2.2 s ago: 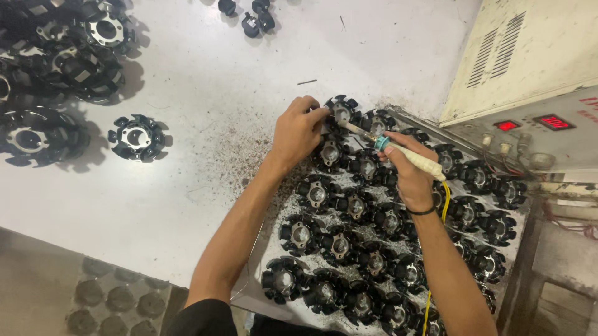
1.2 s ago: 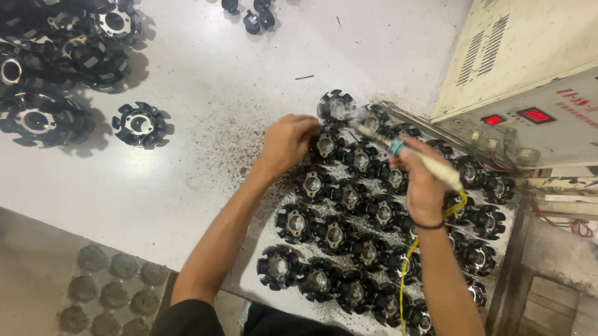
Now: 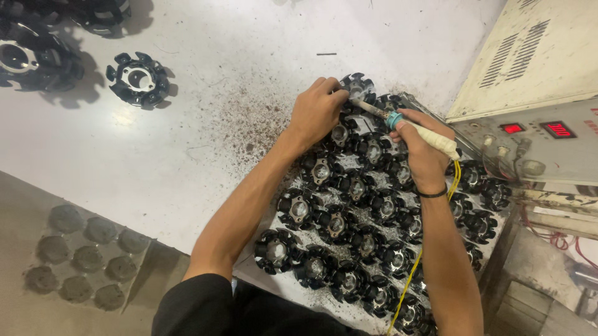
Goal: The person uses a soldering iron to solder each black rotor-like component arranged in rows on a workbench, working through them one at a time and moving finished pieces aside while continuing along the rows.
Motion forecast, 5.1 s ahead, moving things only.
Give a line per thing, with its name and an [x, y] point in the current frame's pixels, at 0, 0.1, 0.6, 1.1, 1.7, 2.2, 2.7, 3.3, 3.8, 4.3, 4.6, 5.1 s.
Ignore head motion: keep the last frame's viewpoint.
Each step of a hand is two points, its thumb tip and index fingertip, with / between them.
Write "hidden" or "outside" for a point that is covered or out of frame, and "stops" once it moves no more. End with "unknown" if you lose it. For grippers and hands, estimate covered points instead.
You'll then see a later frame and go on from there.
soldering iron with teal collar and yellow cord: [407, 127] [410, 126] [404, 125] [390, 180] [384, 165] [374, 225] [362, 225] [369, 243] [366, 219] [367, 217] [363, 219] [360, 218]
left hand: [337, 102]/[345, 96] [338, 99]/[342, 92] [323, 119]/[327, 115] [314, 136]/[321, 128] [323, 137]/[330, 132] [298, 171]/[307, 164] [292, 181]/[306, 172] [282, 198]/[288, 191] [288, 180]/[298, 171] [296, 177]/[307, 168] [298, 178]/[308, 169] [280, 185]/[287, 178]
right hand: [403, 123]/[400, 110] [404, 122]/[401, 109] [399, 120]/[397, 107] [386, 177]/[384, 161] [375, 161]/[377, 146] [369, 220]/[370, 202] [354, 219]/[357, 201] [362, 240]/[362, 221] [361, 218]/[362, 200] [361, 214]/[363, 197] stops

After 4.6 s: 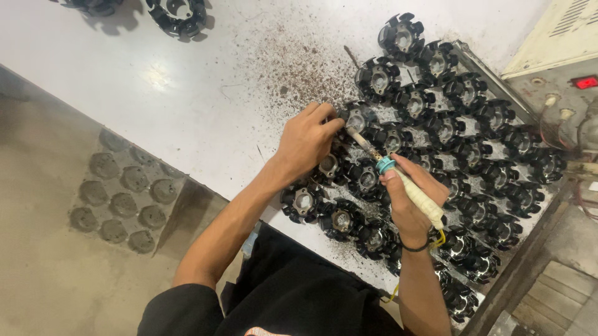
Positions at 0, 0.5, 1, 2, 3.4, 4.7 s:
soldering iron with teal collar and yellow cord: [396, 176] [393, 177] [376, 239] [380, 243] [332, 276] outside
left hand: [328, 133]/[341, 124] [311, 137]/[319, 129] [297, 177]/[308, 168] [280, 201]/[290, 192] [264, 224]/[282, 211] outside
right hand: [391, 171]/[396, 154] [390, 172]/[395, 156] [375, 236]/[379, 217] [375, 240]/[378, 221] [325, 272]/[333, 251] outside

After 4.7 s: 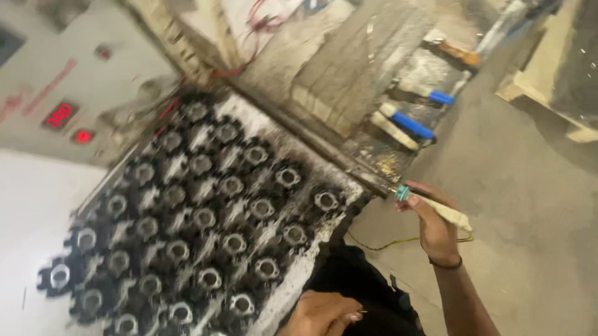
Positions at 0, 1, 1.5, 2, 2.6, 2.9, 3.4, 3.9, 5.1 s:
soldering iron with teal collar and yellow cord: [420, 201] [375, 151] [375, 151] [375, 151] hidden hidden hidden hidden hidden
soldering iron with cream handle and green cord: [385, 125] [387, 127] [281, 238] [209, 301] [260, 320] [259, 322] [255, 325] outside [215, 309]
left hand: [351, 313]/[352, 309] [323, 251]/[322, 249] [306, 248]/[311, 241] outside outside outside outside outside outside
right hand: [413, 199]/[407, 185] [397, 142]/[404, 131] [316, 248]/[313, 231] [233, 279]/[217, 278] [275, 303]/[263, 303] [273, 305]/[262, 305] [268, 306]/[260, 307] outside/[246, 328] [232, 293]/[222, 290]

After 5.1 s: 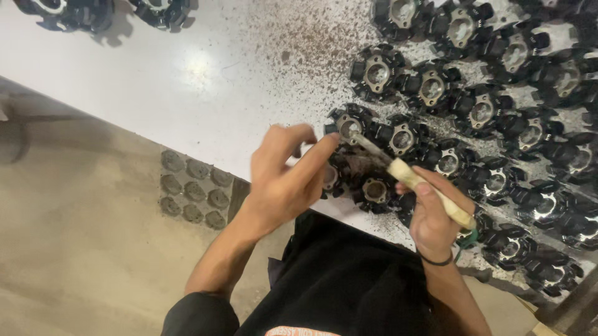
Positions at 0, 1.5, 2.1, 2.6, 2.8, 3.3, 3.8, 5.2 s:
soldering iron with cream handle and green cord: [411, 178] [403, 176] [432, 126] [420, 124] [418, 125] [420, 125] [418, 123] [452, 53]
left hand: [313, 151]/[327, 137] [325, 144]/[330, 134] [314, 83]/[342, 55] [352, 78]/[354, 74] [347, 83]/[357, 75] [351, 81]/[357, 75] [353, 72]/[356, 69] [369, 8]/[377, 1]
right hand: [427, 188]/[421, 171] [409, 185]/[404, 168] [450, 134]/[445, 116] [429, 131]/[425, 115] [428, 130]/[425, 115] [432, 130]/[431, 115] [432, 130]/[430, 115] [461, 55]/[456, 40]

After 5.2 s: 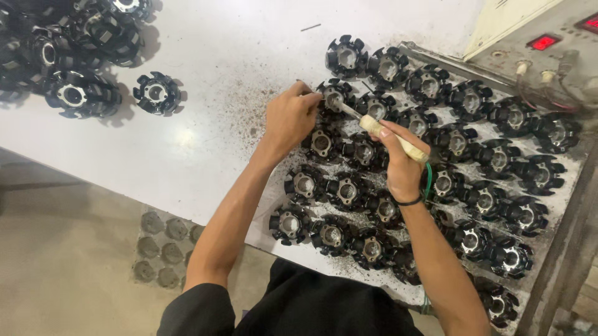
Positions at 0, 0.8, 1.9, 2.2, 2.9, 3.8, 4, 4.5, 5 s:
soldering iron with cream handle and green cord: [378, 130] [376, 129] [416, 110] [391, 80] [388, 81] [387, 81] [434, 77] [422, 97] [420, 97]
left hand: [316, 101]/[321, 96] [315, 99]/[322, 99] [323, 94]/[325, 92] outside [326, 52]/[329, 58] [333, 51]/[331, 55] [340, 44]/[339, 48] [359, 63]/[369, 62] [362, 60]/[368, 63]
right hand: [384, 131]/[380, 121] [379, 133]/[376, 124] [416, 113]/[412, 100] [396, 81]/[393, 69] [394, 81]/[387, 73] [398, 79]/[392, 70] [438, 80]/[430, 71] [429, 97]/[424, 89] [427, 97]/[421, 89]

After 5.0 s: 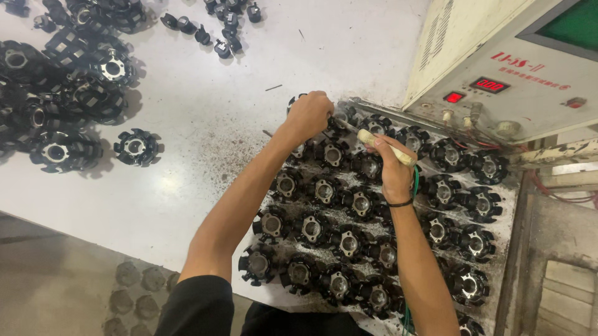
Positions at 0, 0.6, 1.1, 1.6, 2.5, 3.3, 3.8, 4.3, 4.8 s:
soldering iron with cream handle and green cord: [374, 142] [374, 140] [383, 168] [369, 176] [371, 177] [368, 213] [369, 216] [367, 219] [366, 220]
left hand: [323, 113]/[329, 115] [324, 112]/[329, 116] [319, 136]/[323, 132] [318, 150]/[321, 148] [318, 150]/[320, 149] [308, 186]/[311, 182] [312, 193]/[314, 189] stops
right hand: [379, 142]/[374, 135] [381, 142]/[377, 134] [393, 168]/[388, 158] [376, 178]/[372, 167] [377, 179]/[374, 169] [375, 215]/[371, 205] [374, 218]/[369, 209] [372, 223]/[370, 211] [372, 223]/[368, 211]

